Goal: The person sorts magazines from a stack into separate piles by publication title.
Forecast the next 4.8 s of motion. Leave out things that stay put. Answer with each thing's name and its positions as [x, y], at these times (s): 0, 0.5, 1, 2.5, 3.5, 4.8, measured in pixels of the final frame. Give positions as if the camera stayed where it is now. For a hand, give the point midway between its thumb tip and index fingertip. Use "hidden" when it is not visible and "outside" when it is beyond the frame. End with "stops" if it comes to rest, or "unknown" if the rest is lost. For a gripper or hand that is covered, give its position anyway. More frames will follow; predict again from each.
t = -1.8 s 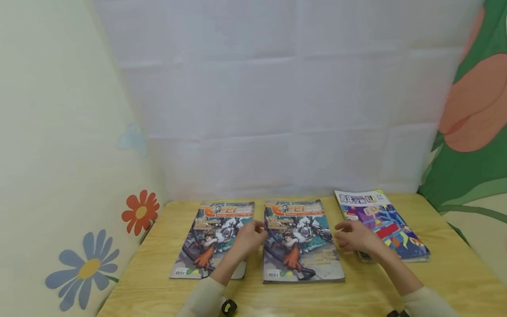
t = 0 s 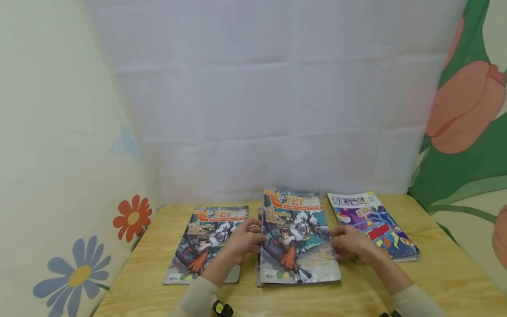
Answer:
orange-titled anime cover magazine: [297, 235] [289, 225] [262, 227] [210, 239] stops
purple and blue cover magazine: hidden [309, 268] [309, 268] [309, 268] [309, 268] [301, 247]
left hand: [249, 229] [240, 216] [215, 220] [168, 230] [179, 226] [249, 241]
right hand: [313, 237] [305, 229] [279, 229] [225, 242] [252, 225] [307, 240]

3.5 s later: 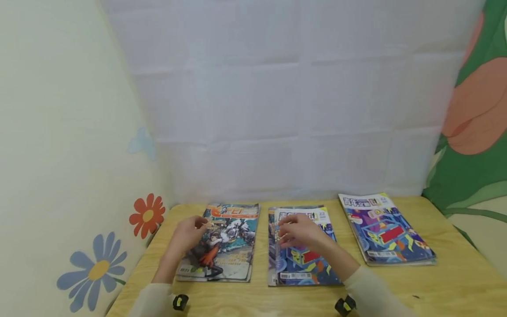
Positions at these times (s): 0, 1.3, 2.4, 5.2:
purple and blue cover magazine: [307, 245] [308, 244] [312, 245] [385, 226]
left hand: [192, 224] [260, 241] [266, 232] [337, 218]
right hand: [262, 225] [318, 240] [319, 239] [389, 218]

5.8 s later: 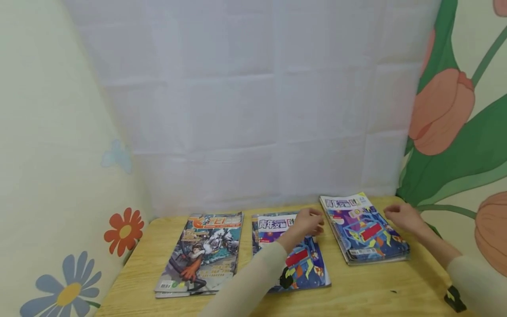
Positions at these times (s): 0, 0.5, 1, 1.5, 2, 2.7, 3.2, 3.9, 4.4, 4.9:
purple and blue cover magazine: [291, 249] [291, 249] [291, 249] [291, 249] [289, 250] [294, 249] [294, 246] [294, 235] [303, 230] [325, 226]
left hand: [305, 216] [284, 220] [261, 228] [249, 231] [245, 235] [250, 228] [251, 228] [247, 221] [255, 221] [277, 216]
right hand: [368, 211] [344, 217] [316, 224] [302, 233] [300, 239] [300, 241] [300, 239] [304, 235] [319, 234] [341, 234]

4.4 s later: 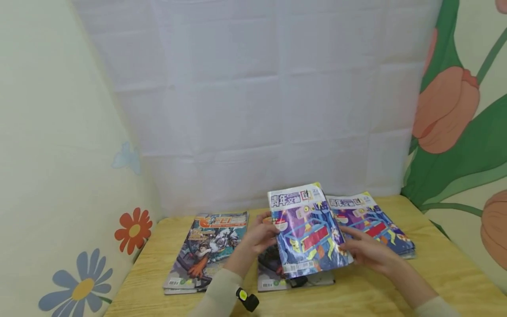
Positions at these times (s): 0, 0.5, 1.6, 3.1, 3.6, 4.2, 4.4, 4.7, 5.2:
purple and blue cover magazine: [307, 229] [329, 225] [370, 219] [367, 224] stops
orange-titled anime cover magazine: [274, 259] [274, 259] [274, 259] [274, 259] [274, 259] [274, 259] [277, 244] [279, 248] [282, 245]
left hand: [259, 220] [281, 216] [322, 211] [279, 217] [256, 232] [249, 236] [251, 238] [248, 235] [248, 241]
right hand: [322, 233] [345, 232] [383, 223] [341, 224] [316, 231] [306, 240] [304, 246] stops

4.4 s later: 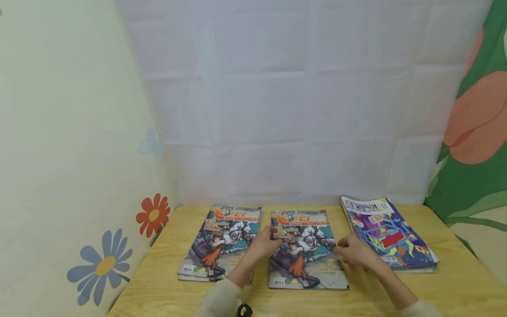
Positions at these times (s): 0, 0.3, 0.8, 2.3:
orange-titled anime cover magazine: [305, 247] [305, 248] [308, 246] [249, 232]
left hand: [264, 234] [261, 231] [261, 237] [206, 222]
right hand: [317, 247] [317, 249] [320, 247] [265, 235]

